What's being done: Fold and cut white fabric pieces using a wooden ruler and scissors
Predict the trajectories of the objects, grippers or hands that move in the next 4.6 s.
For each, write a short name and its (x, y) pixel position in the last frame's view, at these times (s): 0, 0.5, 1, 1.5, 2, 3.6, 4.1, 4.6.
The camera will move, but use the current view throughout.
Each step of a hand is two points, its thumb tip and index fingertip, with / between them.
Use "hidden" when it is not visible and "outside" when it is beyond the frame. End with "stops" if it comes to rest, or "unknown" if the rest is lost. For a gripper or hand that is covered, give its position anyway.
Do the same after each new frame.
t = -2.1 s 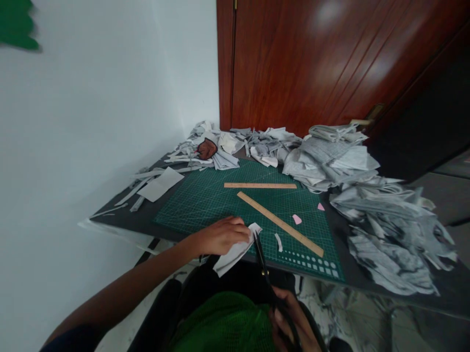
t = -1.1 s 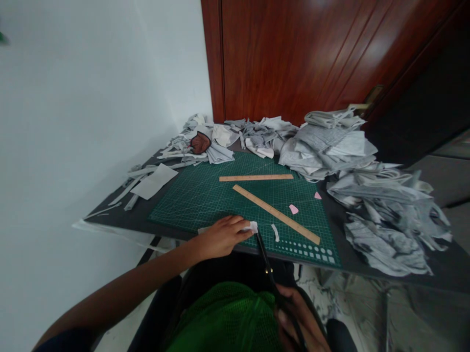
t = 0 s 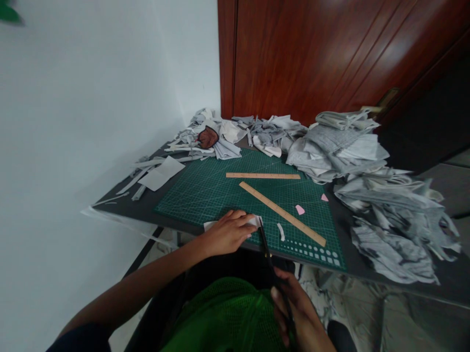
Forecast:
black scissors: (272, 271) (272, 271) (273, 272) (272, 267) (271, 267) hidden hidden (289, 266)
white fabric strip: (233, 224) (233, 225) (234, 225) (233, 224) (232, 225) (242, 229) (245, 217) (242, 223)
left hand: (248, 236)/(255, 231) (249, 236)/(257, 231) (249, 237)/(257, 231) (250, 237)/(256, 231) (251, 234)/(251, 234) (260, 259)/(254, 244) (245, 189)/(242, 193) (244, 234)/(249, 228)
right hand: (273, 285)/(269, 272) (273, 289)/(271, 272) (275, 289)/(272, 273) (272, 275)/(273, 264) (274, 278)/(274, 263) unknown

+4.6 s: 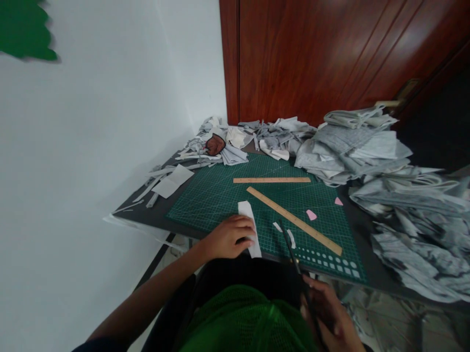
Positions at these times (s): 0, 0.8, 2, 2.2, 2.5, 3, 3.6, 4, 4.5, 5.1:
black scissors: (300, 275) (342, 207) (345, 211) stops
white fabric strip: (250, 229) (263, 220) (265, 224) (263, 225) (268, 227) (267, 226) stops
wooden ruler: (293, 219) (293, 219) (293, 219) (293, 219) (293, 219) (292, 216) (296, 205) (272, 206) (282, 202) (320, 235)
left hand: (253, 240)/(257, 234) (270, 232)/(269, 230) (254, 225)/(261, 226) (250, 230)/(258, 230) (265, 248)/(266, 229) (280, 270)/(270, 228) (278, 269)/(274, 233) (278, 274)/(277, 234) (284, 275)/(279, 232) (288, 278)/(283, 233)
right hand: (303, 303)/(302, 280) (351, 221)/(343, 215) (283, 234)/(272, 235) (288, 239)/(275, 237) (307, 225)/(302, 221) (306, 225)/(305, 220) (314, 217)/(310, 216) (287, 231)/(292, 232) (298, 231)/(300, 232) (353, 268)/(348, 267)

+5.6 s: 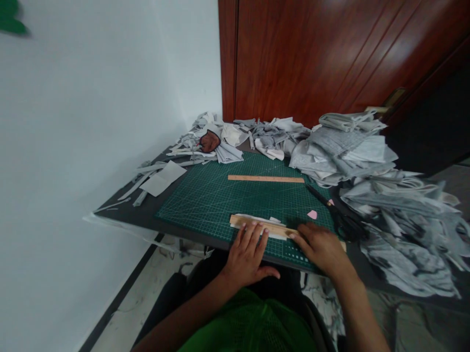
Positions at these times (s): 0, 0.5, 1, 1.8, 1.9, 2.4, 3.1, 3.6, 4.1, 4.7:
left hand: (282, 282)/(266, 231) (273, 250)/(265, 228) (237, 228)/(243, 224) (232, 225)/(240, 222) (232, 225)/(239, 223) (237, 219)/(245, 210) (271, 236)/(265, 229) (269, 237)/(270, 226) (271, 237)/(272, 236) (267, 235)/(271, 234)
right hand: (292, 234)/(298, 240) (290, 240)/(283, 234) (292, 239)/(281, 232) (293, 241)/(283, 233) stops

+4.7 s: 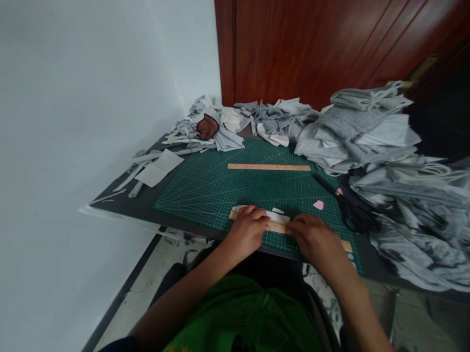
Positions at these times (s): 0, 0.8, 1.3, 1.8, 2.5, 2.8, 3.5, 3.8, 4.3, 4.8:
white fabric strip: (265, 214) (259, 207) (260, 208) (259, 207) (258, 208) (257, 208) (254, 208) (254, 208) (251, 207) (251, 206)
wooden ruler: (286, 229) (279, 222) (280, 223) (280, 221) (279, 221) (279, 222) (276, 220) stops
left hand: (269, 227)/(273, 226) (259, 217)/(264, 218) (259, 217)/(264, 217) (260, 219)/(263, 219) (263, 222)/(265, 216) (264, 224)/(267, 215) (267, 227)/(268, 215) (266, 227)/(266, 220) (279, 247)/(264, 222) (273, 241)/(261, 219)
right hand: (291, 230)/(286, 227) (284, 222)/(276, 219) (283, 221)/(275, 219) (283, 221)/(275, 218) (284, 222)/(277, 219) (280, 222)/(274, 219) (272, 218)/(269, 219) (272, 218)/(268, 218) (271, 219)/(268, 218) (274, 220)/(267, 218)

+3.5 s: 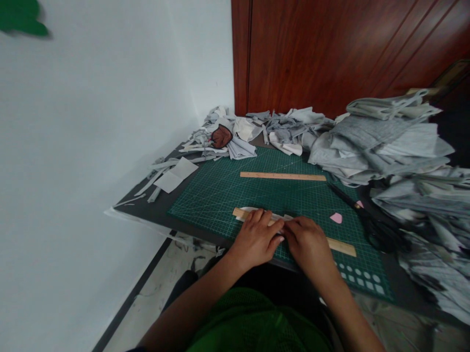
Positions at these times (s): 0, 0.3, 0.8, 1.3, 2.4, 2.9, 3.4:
left hand: (282, 238)/(282, 225) (281, 238)/(280, 230) (294, 260)/(277, 232) (287, 253)/(275, 229) stops
right hand: (287, 229)/(283, 229) (287, 229)/(282, 228) (285, 229)/(282, 228) (289, 231)/(281, 228) (307, 242)/(292, 233) (332, 248)/(327, 238) (334, 245)/(325, 241)

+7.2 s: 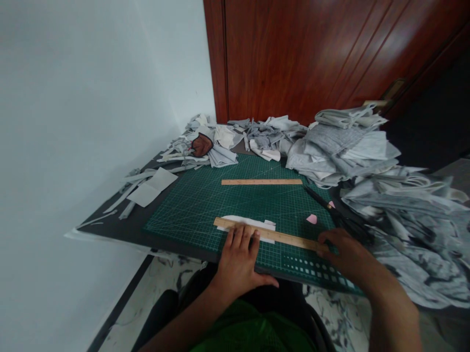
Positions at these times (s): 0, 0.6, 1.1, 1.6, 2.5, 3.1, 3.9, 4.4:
pink tailor's chalk: (312, 219) (312, 221) (213, 312) (214, 246) (221, 219) (254, 219) (296, 219) (297, 220)
left hand: (279, 290)/(257, 233) (268, 279)/(258, 234) (269, 274)/(259, 235) (258, 253)/(250, 235) (268, 277)/(257, 238) stops
right hand: (323, 247)/(317, 244) (313, 220)/(306, 216) (211, 319)/(204, 316) (219, 243)/(210, 249) (222, 217)/(219, 225) (245, 223)/(247, 232) (296, 216)/(290, 214) (256, 310)/(250, 314)

